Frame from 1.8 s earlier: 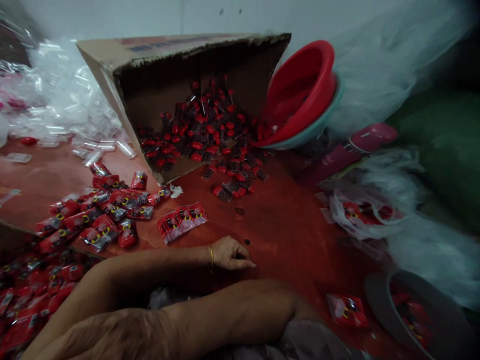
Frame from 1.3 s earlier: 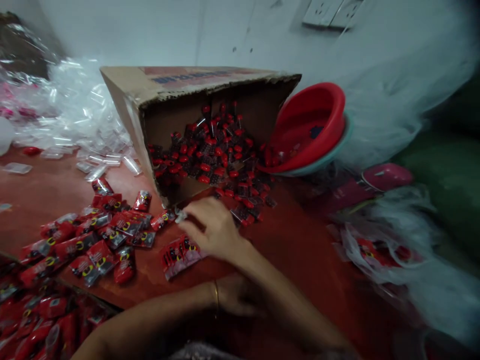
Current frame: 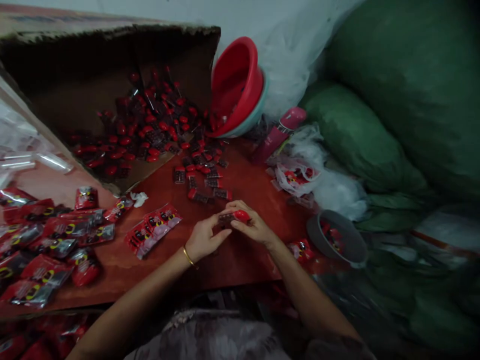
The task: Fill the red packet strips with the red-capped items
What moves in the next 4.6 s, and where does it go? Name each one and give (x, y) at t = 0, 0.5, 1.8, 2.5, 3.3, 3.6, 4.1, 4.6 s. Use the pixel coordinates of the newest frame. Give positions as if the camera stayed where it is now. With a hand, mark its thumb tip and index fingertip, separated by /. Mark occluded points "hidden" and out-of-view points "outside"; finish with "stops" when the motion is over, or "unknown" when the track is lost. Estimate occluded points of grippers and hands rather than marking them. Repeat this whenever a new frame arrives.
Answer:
red-capped clear container: (234, 216) (238, 237) (218, 220) (222, 225) (230, 219) stops
left hand: (228, 232)/(230, 214) (223, 235)/(230, 225) (232, 238)/(231, 236) (230, 233)/(225, 239) (175, 229)/(165, 213) (152, 216)/(151, 204) (153, 199)/(148, 187) (177, 209)/(178, 202)
right hand: (231, 223)/(223, 215) (232, 249)/(233, 227) (214, 209)/(213, 220) (229, 220)/(222, 220) (199, 223)/(196, 214) (190, 224)/(188, 214) stops

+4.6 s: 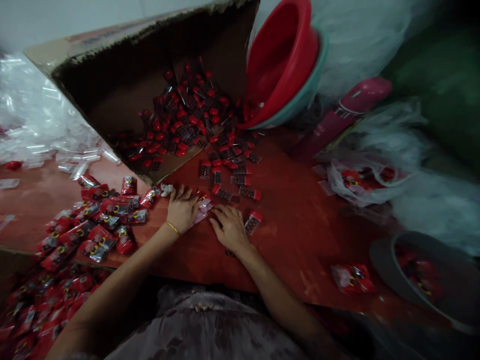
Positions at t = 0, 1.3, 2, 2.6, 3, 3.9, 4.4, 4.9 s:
red-capped clear container: (253, 221) (253, 221) (253, 221) (253, 220) (252, 225) (250, 229) (249, 229) (239, 220)
red printed packet sleeve: hidden (209, 200) (218, 207) (215, 212) (214, 214) stops
left hand: (198, 203)/(201, 196) (210, 206)/(213, 204) (217, 211)/(216, 207) (211, 207)/(206, 211) (209, 209)/(207, 212) (206, 208)/(206, 211) (206, 208)/(205, 212) (206, 211)/(200, 216)
right hand: (212, 218)/(210, 210) (219, 204)/(214, 206) (223, 211)/(217, 214) (248, 225)/(255, 224) (252, 228)/(253, 223) (248, 239)/(255, 220) (257, 227)/(263, 223) (235, 224)/(247, 215)

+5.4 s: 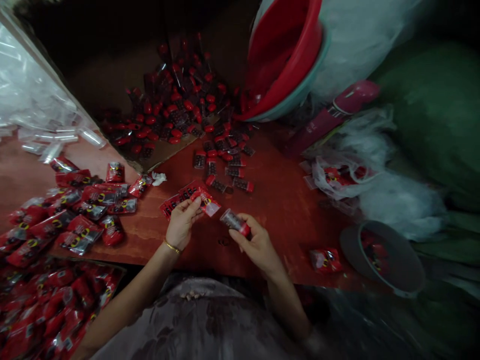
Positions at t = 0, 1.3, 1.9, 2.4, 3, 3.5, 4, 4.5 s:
red-capped clear container: (235, 223) (235, 223) (246, 221) (252, 217) (249, 216) (250, 212) (242, 216) (239, 216)
red printed packet sleeve: (208, 203) (215, 204) (244, 182) (246, 176) (233, 189) (231, 194) (230, 199) (233, 203)
left hand: (202, 199)/(197, 204) (225, 223)/(215, 216) (221, 209)/(220, 210) (236, 202)/(233, 206) (226, 187)/(218, 190) (223, 196)/(220, 196) (223, 198)/(221, 198) (231, 203)/(226, 199)
right hand: (231, 230)/(232, 219) (228, 229)/(230, 220) (242, 224)/(245, 218) (251, 183)/(248, 183) (250, 219)/(254, 212) (257, 212)/(255, 211) (247, 217)/(248, 216) (244, 216)/(244, 215)

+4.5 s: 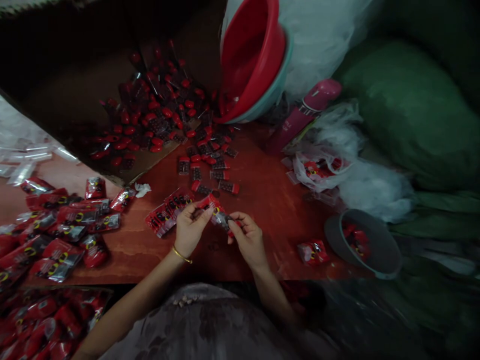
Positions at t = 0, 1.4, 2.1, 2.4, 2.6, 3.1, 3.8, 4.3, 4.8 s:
red-capped clear container: (223, 221) (209, 218) (170, 231) hidden hidden hidden hidden hidden hidden
red printed packet sleeve: (213, 210) (201, 215) (158, 231) hidden hidden hidden hidden hidden hidden
pile of filled red packets: (60, 227) (60, 227) (60, 227) (60, 227) (60, 227) (43, 238) (58, 239) (10, 286) (10, 351)
left hand: (214, 210)/(210, 205) (216, 217)/(212, 219) (173, 231)/(173, 235) (102, 235)/(91, 234) (89, 214)/(70, 203) (106, 200)/(98, 201) (100, 185)/(92, 171) (35, 244)/(45, 233) (7, 285)/(13, 271)
right hand: (229, 221)/(229, 218) (218, 220)/(218, 215) (174, 242)/(171, 226) (180, 224)/(179, 216) (193, 214)/(192, 208) (202, 218)/(200, 216) (100, 274)/(105, 230) (49, 327)/(37, 268) (74, 287)/(79, 269)

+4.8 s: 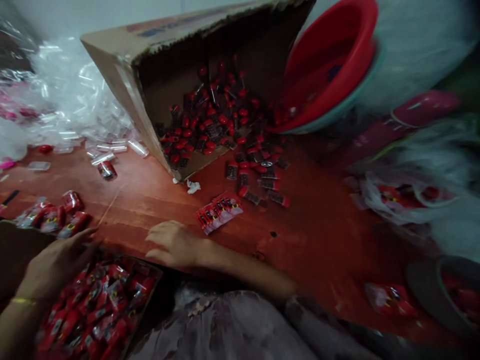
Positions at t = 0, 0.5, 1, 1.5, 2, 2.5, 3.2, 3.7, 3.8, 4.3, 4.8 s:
red-capped clear container: (251, 196) (251, 196) (257, 202) (267, 215) (271, 216) (275, 217) (275, 226) (274, 227) (272, 226) (273, 243) (269, 236)
red printed packet sleeve: hidden hidden hidden hidden (246, 199) (242, 205) (247, 211) (246, 214) (246, 213) (255, 219) (256, 220)
left hand: (97, 242)/(98, 233) (194, 186)/(190, 185) (239, 207)/(232, 196) (235, 210)/(235, 206) (242, 204)/(238, 188) (248, 211)/(239, 218) (246, 207)/(237, 209) (245, 210)/(238, 214) (244, 209)/(238, 215) (254, 216)/(248, 217) (261, 224)/(253, 222)
right hand: (144, 259)/(146, 244) (254, 226)/(247, 224) (265, 209)/(261, 197) (267, 220)/(263, 211) (252, 203)/(245, 205) (251, 211)/(248, 224) (289, 235)/(283, 218) (277, 236)/(272, 217) (276, 233)/(273, 219) (280, 244)/(270, 244) (274, 235)/(263, 233)

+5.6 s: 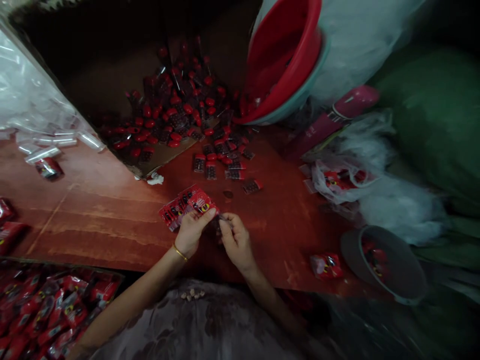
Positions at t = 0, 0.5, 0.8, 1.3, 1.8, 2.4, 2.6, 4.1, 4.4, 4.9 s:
red-capped clear container: (215, 220) (205, 215) (120, 208) (89, 217) stops
red printed packet sleeve: (204, 206) (201, 213) (118, 208) (88, 218) stops
red-capped clear container: (252, 186) (252, 186) (250, 184) (227, 207) (224, 212) (232, 200) (232, 200) (226, 227) (224, 223) (216, 212)
red printed packet sleeve: hidden hidden hidden hidden (195, 201) (201, 194) (199, 197) (207, 205) (210, 209) (204, 199)
left hand: (219, 211)/(215, 214) (214, 217)/(213, 220) (130, 206)/(139, 207) (198, 200)/(197, 190) (194, 199)/(197, 196) unknown
right hand: (221, 221)/(219, 220) (211, 220)/(215, 217) (241, 190)/(243, 183) (222, 215)/(226, 201) (217, 211)/(215, 204) (211, 199)/(209, 209) (212, 199)/(212, 213) (232, 228)/(225, 226) (230, 221)/(223, 221) (221, 218)/(216, 214)

